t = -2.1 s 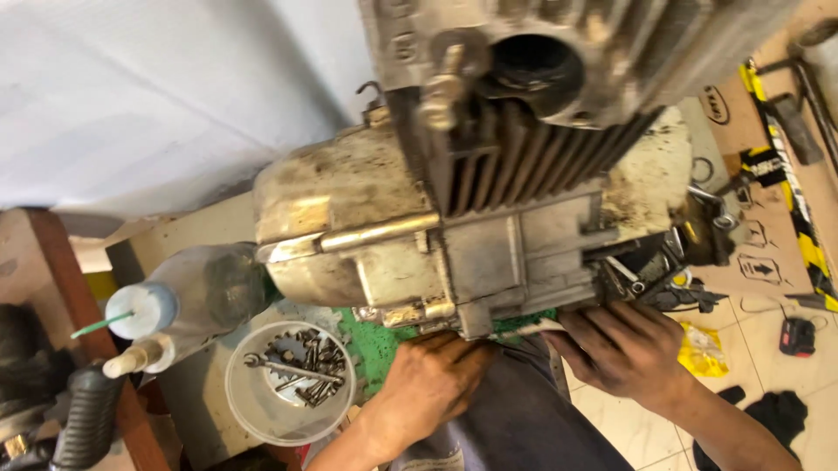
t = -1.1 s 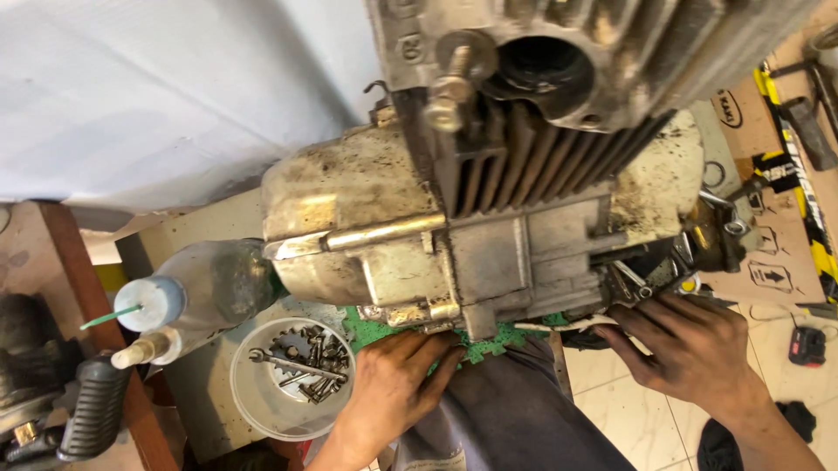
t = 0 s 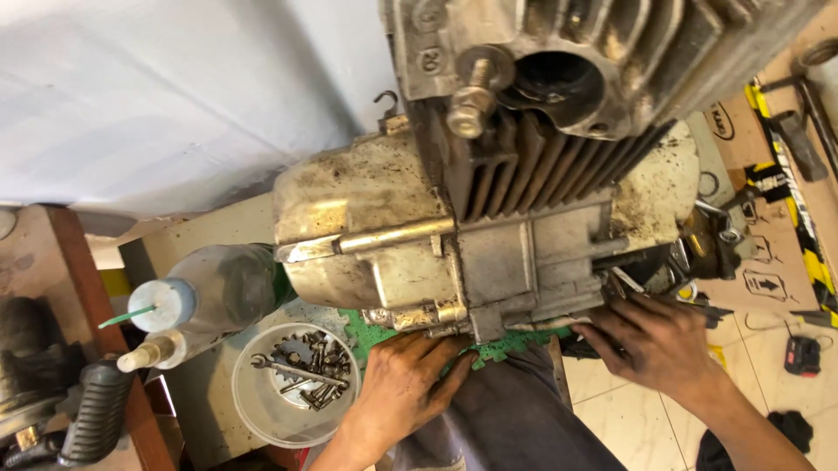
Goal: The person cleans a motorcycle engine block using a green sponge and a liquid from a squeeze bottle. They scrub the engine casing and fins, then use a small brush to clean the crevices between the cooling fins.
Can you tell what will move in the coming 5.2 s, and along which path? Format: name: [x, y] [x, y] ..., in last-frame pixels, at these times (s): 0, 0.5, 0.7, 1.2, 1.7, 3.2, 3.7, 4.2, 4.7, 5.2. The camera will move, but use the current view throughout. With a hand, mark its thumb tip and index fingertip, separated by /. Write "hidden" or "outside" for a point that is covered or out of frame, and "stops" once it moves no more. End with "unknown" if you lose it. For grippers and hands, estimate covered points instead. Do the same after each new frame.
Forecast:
white toothbrush: [568, 322] [578, 318] [532, 336] [536, 346] [532, 341] [551, 321] [551, 316] [543, 317] [546, 336] [587, 333]
plastic squeeze bottle with blue cap and green nozzle: [220, 288] [220, 288] [220, 288] [220, 288] [220, 288] [306, 352] [352, 429] [398, 454] [405, 466] [422, 457]
left hand: [467, 361]/[464, 345] [427, 352]/[423, 342] [432, 350]/[426, 342] [419, 357]/[415, 347] [269, 354]/[249, 350] [370, 354]/[363, 363] [335, 459]/[333, 428] [440, 444]/[421, 395] [477, 434]/[448, 373] [467, 462]/[448, 413]
right hand: [585, 328]/[592, 316] [588, 322]/[601, 308] [541, 342]/[559, 321] [544, 346]/[562, 330] [538, 342]/[551, 318] [561, 330]/[574, 317] [560, 325]/[577, 314] [554, 323]/[574, 314] [555, 344]/[567, 324] [601, 330]/[611, 304]

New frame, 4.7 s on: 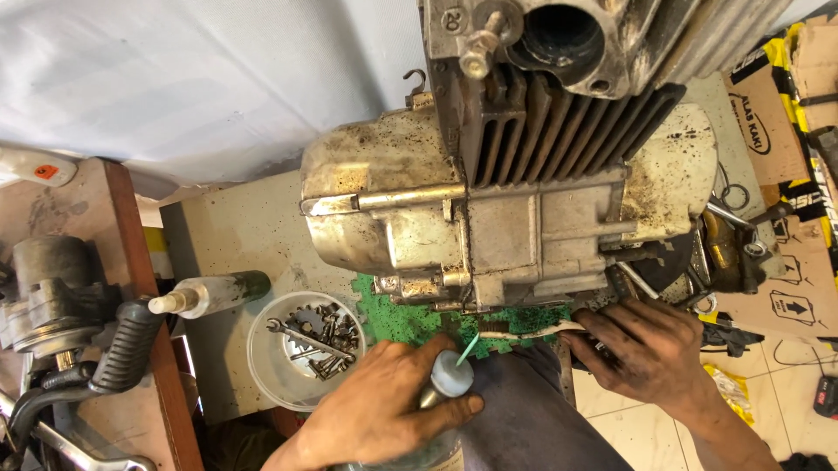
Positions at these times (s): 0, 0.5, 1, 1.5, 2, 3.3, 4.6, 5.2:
white toothbrush: [558, 327] [599, 325] [613, 313] [594, 332] [585, 333] [555, 315] [557, 320] [535, 317]
plastic squeeze bottle with blue cap and green nozzle: [409, 425] [425, 418] [392, 373] [418, 363] [410, 390] [359, 379] [383, 387] [382, 387]
left hand: [479, 403]/[458, 348] [468, 427]/[454, 383] [440, 399]/[404, 363] [453, 375]/[374, 344] [464, 417]/[379, 365] [379, 415]/[377, 322] [407, 410]/[399, 324] [399, 408]/[391, 326]
right hand: [567, 337]/[580, 317] [614, 324]/[627, 300] [623, 310]/[641, 289] [606, 328]/[624, 305] [595, 330]/[605, 308] [559, 328]/[578, 310] [564, 332]/[583, 317] [543, 328]/[558, 315]

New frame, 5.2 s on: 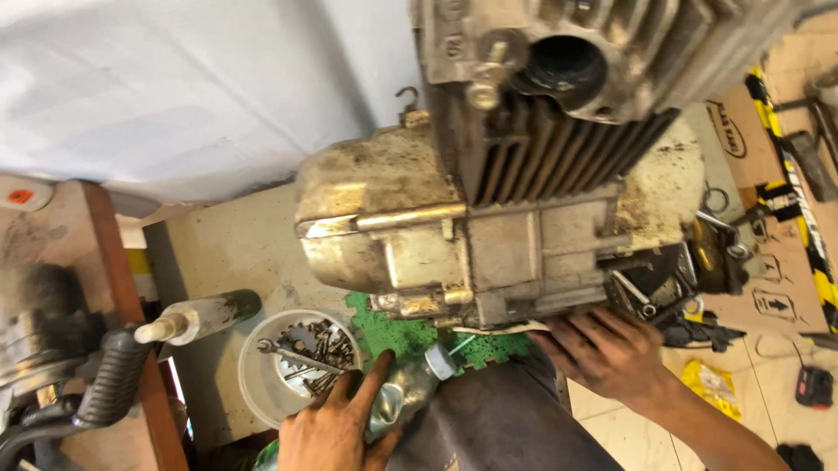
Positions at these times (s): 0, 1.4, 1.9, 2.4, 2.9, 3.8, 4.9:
white toothbrush: [532, 326] [584, 334] [574, 328] [590, 315] [569, 336] [558, 331] [558, 320]
plastic squeeze bottle with blue cap and green nozzle: [382, 406] [413, 398] [414, 387] [430, 384] stops
left hand: [401, 427]/[389, 343] [438, 414]/[421, 336] [431, 410]/[422, 327] [451, 405]/[437, 323] [459, 406]/[443, 328] [460, 410]/[447, 327] [461, 391]/[433, 331]
right hand: [540, 337]/[554, 323] [591, 341]/[612, 326] [577, 337]/[601, 327] [597, 316]/[616, 309] [577, 344]/[582, 331] [561, 329]/[570, 324] [565, 318]/[572, 306]

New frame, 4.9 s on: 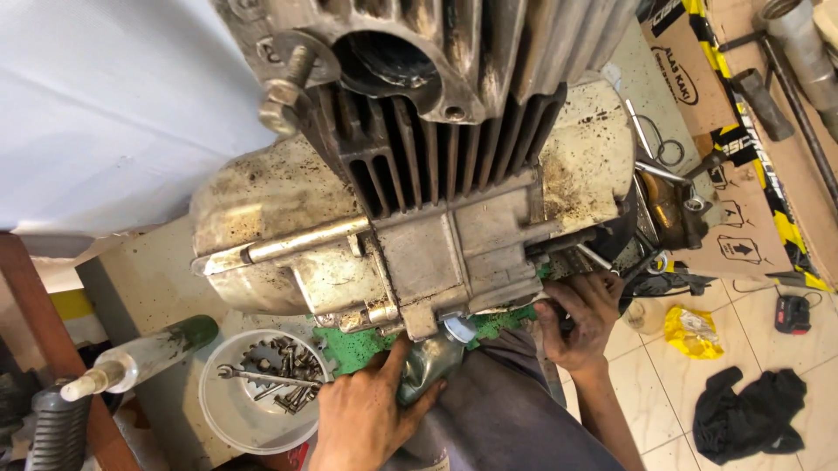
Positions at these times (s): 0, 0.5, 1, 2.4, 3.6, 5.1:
plastic squeeze bottle with blue cap and green nozzle: [409, 379] [420, 383] [423, 382] [422, 398] [414, 389] [414, 383]
left hand: [436, 386]/[404, 328] [444, 395]/[413, 338] [445, 397]/[412, 338] [436, 412]/[407, 350] [435, 405]/[411, 336] [434, 394]/[416, 335]
right hand: [536, 299]/[543, 285] [546, 302]/[552, 289] [550, 302]/[555, 293] [554, 306]/[555, 301] [538, 310]/[538, 303] [546, 315]/[550, 306]

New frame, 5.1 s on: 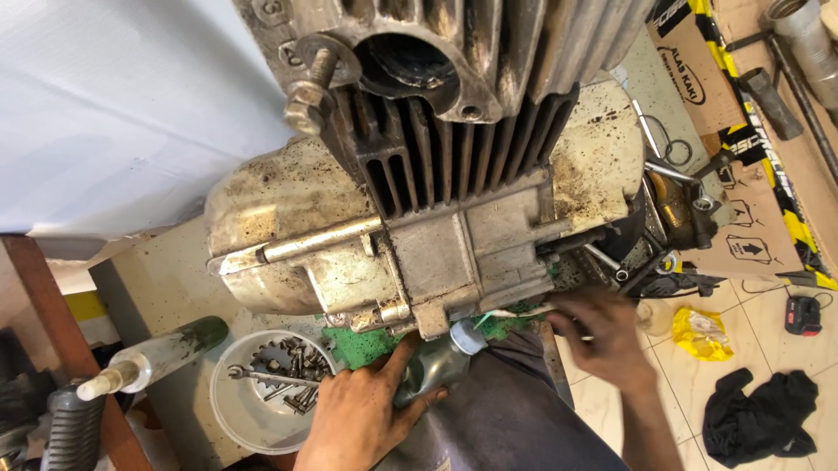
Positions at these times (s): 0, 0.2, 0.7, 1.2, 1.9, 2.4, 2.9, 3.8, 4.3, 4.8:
white toothbrush: [540, 310] [525, 316] [556, 317] [556, 291] [578, 302] [562, 299] [542, 297] [546, 301] [529, 304] [544, 304]
plastic squeeze bottle with blue cap and green nozzle: [416, 385] [417, 382] [419, 382] [420, 384] [420, 390] [426, 401] stops
left hand: [437, 395]/[417, 336] [437, 395]/[416, 338] [436, 395]/[416, 331] [437, 401]/[416, 333] [437, 404]/[414, 334] [441, 406]/[414, 345] [447, 414]/[424, 368] [444, 409]/[423, 345] [447, 403]/[419, 355] [441, 415]/[428, 356]
right hand: [546, 313]/[550, 304] [526, 319]/[530, 315] [571, 320]/[566, 308] [565, 290]/[564, 285] [581, 303]/[586, 294] [570, 300]/[573, 292] [548, 298]/[547, 290] [560, 307]/[557, 303] [535, 305]/[538, 298] [550, 310]/[548, 307]

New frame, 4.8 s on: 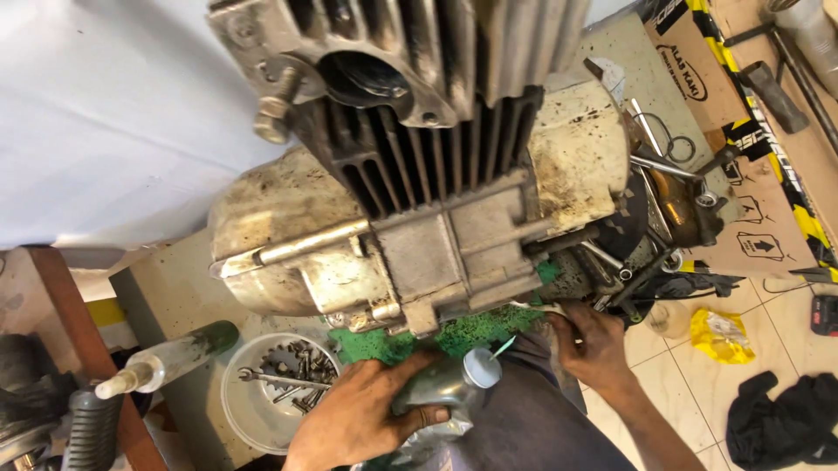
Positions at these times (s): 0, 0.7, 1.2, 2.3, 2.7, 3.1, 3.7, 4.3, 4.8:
white toothbrush: [550, 307] [519, 321] [534, 320] [560, 291] [514, 319] [505, 322] [464, 334] [542, 314] [537, 318]
plastic squeeze bottle with blue cap and green nozzle: [432, 406] [429, 414] [433, 406] [442, 407] [414, 408] [413, 411] [421, 412] [396, 436] [404, 428]
left hand: [444, 414]/[433, 357] [436, 437]/[439, 374] [439, 430]/[441, 369] [447, 429]/[458, 364] [423, 433]/[424, 365] [427, 431]/[426, 368] [432, 437]/[432, 370] [398, 436]/[389, 389] [411, 427]/[400, 384]
right hand: [556, 313]/[554, 311] [544, 321]/[536, 316] [543, 319]/[550, 310] [568, 287]/[568, 282] [511, 323]/[519, 321] [514, 324]/[526, 334] [486, 340]/[495, 329] [544, 319]/[553, 305] [540, 322]/[548, 310]

